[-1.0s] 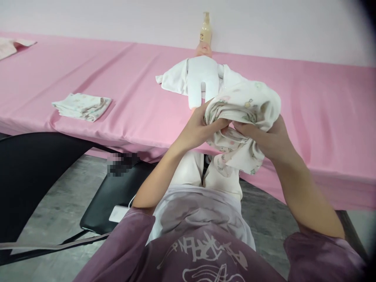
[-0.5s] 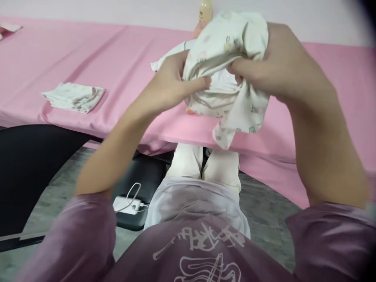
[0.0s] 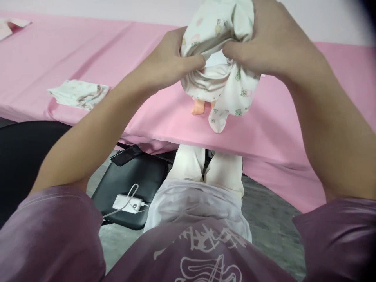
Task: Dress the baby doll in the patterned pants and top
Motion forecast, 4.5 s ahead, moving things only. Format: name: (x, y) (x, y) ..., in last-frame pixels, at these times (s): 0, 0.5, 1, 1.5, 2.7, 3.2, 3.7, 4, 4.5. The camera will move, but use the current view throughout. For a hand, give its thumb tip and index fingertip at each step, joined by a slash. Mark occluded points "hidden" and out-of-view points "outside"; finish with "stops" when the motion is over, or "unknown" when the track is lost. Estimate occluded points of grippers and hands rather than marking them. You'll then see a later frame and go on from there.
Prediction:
patterned baby pants: (220, 59) (211, 105) (204, 111) (205, 106) (209, 107) (211, 105) (212, 102) (213, 103) (214, 98)
left hand: (209, 70)/(209, 54) (203, 100)/(204, 94) (194, 110)/(198, 106) (197, 101)/(197, 90) (209, 92)/(203, 88) (227, 79)/(213, 88) unknown
right hand: (217, 55)/(220, 36) (208, 101)/(214, 89) (194, 111)/(201, 94) (194, 102)/(202, 82) (217, 89)/(222, 96) (217, 84)/(216, 85) (232, 72)/(220, 76) (228, 84)/(217, 81) (229, 90)/(219, 78)

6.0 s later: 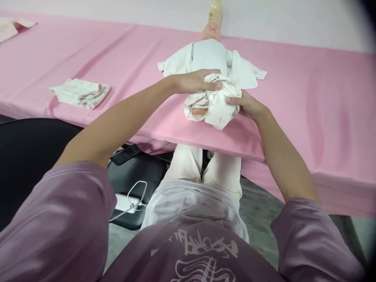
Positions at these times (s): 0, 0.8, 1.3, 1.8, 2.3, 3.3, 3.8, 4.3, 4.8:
patterned baby pants: (214, 100) (215, 98) (214, 98) (215, 100) (214, 100) (220, 116) (219, 113) (215, 105) (212, 100)
left hand: (225, 85)/(224, 91) (221, 91)/(222, 98) (218, 92)/(225, 92) (218, 98)/(218, 97) (216, 104)/(216, 101) (218, 119)/(217, 104) (220, 117)/(216, 100) (210, 102)/(213, 86) (208, 102)/(206, 93)
right hand: (225, 96)/(215, 87) (232, 85)/(217, 84) (228, 98)/(218, 93) unknown

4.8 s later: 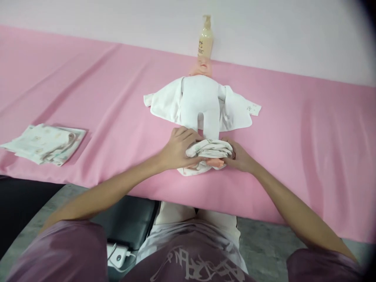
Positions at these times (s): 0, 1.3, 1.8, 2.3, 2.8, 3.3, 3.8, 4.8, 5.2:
patterned baby pants: (209, 154) (200, 148) (200, 143) (202, 143) (202, 146) (201, 142) (204, 142) (202, 128) (202, 129)
left hand: (205, 158)/(202, 144) (186, 137)/(186, 142) (190, 126)/(185, 128) (187, 134)/(184, 131) (189, 123)/(184, 132) (194, 121)/(187, 122) (190, 120)/(183, 122) (189, 95)/(186, 95) (186, 94)/(185, 105)
right hand: (217, 160)/(219, 148) (219, 135)/(215, 141) (214, 119)/(217, 128) unknown

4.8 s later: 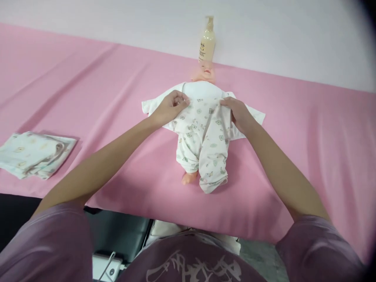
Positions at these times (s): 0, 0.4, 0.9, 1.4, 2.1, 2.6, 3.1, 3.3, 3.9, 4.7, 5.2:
patterned baby pants: (203, 137) (202, 138) (202, 137) (201, 136) (201, 136) (200, 134) (201, 132) (201, 131) (202, 128) (198, 128) (198, 127)
left hand: (190, 102)/(186, 102) (187, 102)/(185, 112) (188, 94)/(185, 98) (187, 99)/(184, 105) (189, 94)/(184, 101) (187, 100)/(180, 102) (186, 99)/(179, 103) (187, 93)/(178, 96) (191, 90)/(183, 93) (185, 89)/(181, 92) (181, 112)/(180, 98)
right hand: (215, 99)/(223, 105) (219, 102)/(218, 110) (211, 96)/(218, 101) (217, 92)/(215, 104) (220, 88)/(220, 103) (217, 92)/(222, 102) (219, 92)/(221, 106) (220, 91)/(223, 103) (216, 82)/(219, 92) (217, 89)/(217, 95) (218, 110)/(219, 105)

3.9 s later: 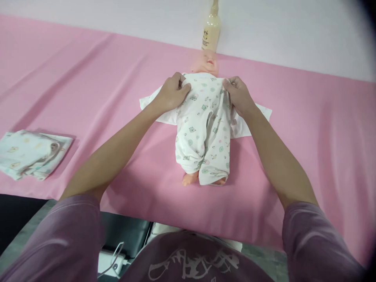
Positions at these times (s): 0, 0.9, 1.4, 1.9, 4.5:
left hand: (192, 84)/(184, 88) (186, 83)/(182, 86) (182, 108)/(181, 94) (182, 86)/(175, 86) (187, 105)/(189, 105)
right hand: (220, 74)/(223, 86) (221, 83)/(221, 89) (222, 106)/(223, 101) (221, 100)/(223, 100) (217, 113)/(218, 109)

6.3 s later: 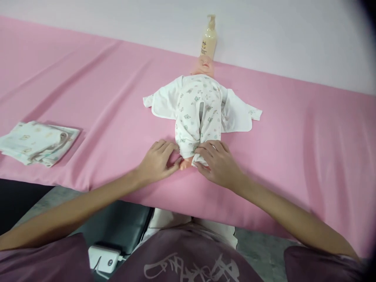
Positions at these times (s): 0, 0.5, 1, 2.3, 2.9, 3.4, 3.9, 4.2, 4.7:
patterned baby pants: (199, 119) (199, 120) (199, 122) (197, 126) (199, 122) (202, 124) (200, 125) (201, 126) (201, 129)
left hand: (180, 159)/(178, 154) (182, 158)/(179, 159) (179, 168)/(175, 165) (171, 179)/(171, 173) (202, 167)/(197, 161) (198, 166)/(201, 167) (198, 168)/(199, 170) (197, 172)/(200, 171) (194, 153)/(192, 147)
right hand: (197, 161)/(195, 156) (201, 153)/(195, 153) (195, 167)/(195, 168) (204, 174)/(204, 169) (219, 167)/(222, 169) (230, 170)/(233, 173) (223, 169)/(227, 174) (223, 175)/(220, 178) (226, 166)/(223, 155)

